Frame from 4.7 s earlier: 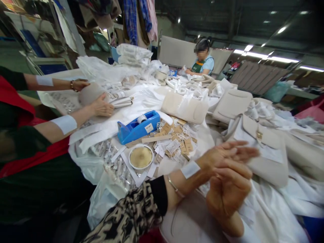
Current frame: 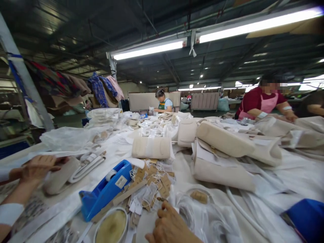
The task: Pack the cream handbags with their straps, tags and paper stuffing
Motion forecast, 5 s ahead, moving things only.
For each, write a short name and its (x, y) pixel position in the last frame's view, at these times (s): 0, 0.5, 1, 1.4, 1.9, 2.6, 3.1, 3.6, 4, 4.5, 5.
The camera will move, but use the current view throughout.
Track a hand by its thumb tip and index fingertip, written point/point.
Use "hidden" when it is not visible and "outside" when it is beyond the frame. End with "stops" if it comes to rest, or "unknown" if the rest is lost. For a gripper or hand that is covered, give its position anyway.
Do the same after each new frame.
cream handbag with white wrapping band: (148, 228) (155, 231) (153, 239) outside outside outside outside outside outside outside outside
white foam padding strip: (136, 163) (136, 163) (140, 161) (135, 204) outside outside outside outside outside outside (147, 235)
right hand: (149, 241)/(158, 236) (149, 233)/(158, 236) (146, 199)/(144, 193) (149, 230)/(156, 232) (154, 232)/outside (161, 229)/outside (154, 230)/outside outside outside outside outside

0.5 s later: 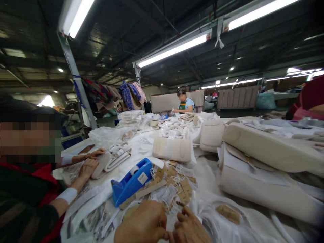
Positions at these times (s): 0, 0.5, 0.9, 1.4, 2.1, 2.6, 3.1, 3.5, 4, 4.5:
cream handbag with white wrapping band: (171, 233) (170, 241) outside outside outside outside outside outside outside outside
white foam padding strip: (157, 163) (158, 161) (152, 201) (147, 241) outside outside outside outside outside (165, 235)
left hand: (167, 228)/(168, 227) (155, 158)/(158, 159) (142, 211)/(156, 199) outside/(156, 206) outside/(173, 241) outside outside outside outside outside
right hand: (165, 233)/(174, 239) (162, 199)/(161, 192) (166, 231)/(172, 235) (170, 234)/outside (177, 233)/outside (170, 232)/outside outside outside outside outside

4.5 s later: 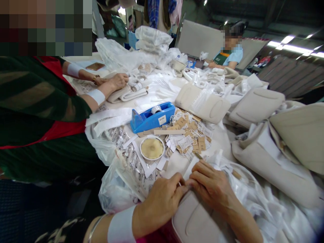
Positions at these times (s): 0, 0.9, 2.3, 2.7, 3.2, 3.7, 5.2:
cream handbag with white wrapping band: (200, 219) (224, 233) (225, 239) (224, 240) outside (229, 235) outside
right hand: (188, 180)/(192, 186) (192, 173)/(194, 179) outside/(286, 233) (227, 226)/(228, 207) (236, 224)/(237, 210) unknown

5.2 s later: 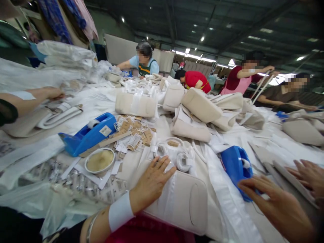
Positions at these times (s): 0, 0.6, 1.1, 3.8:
left hand: (159, 177)/(176, 170) (165, 179)/(178, 170) (166, 179)/(177, 171) (151, 166)/(143, 159)
right hand: (229, 185)/(230, 187) (170, 158)/(174, 163) (170, 161)/(171, 161) unknown

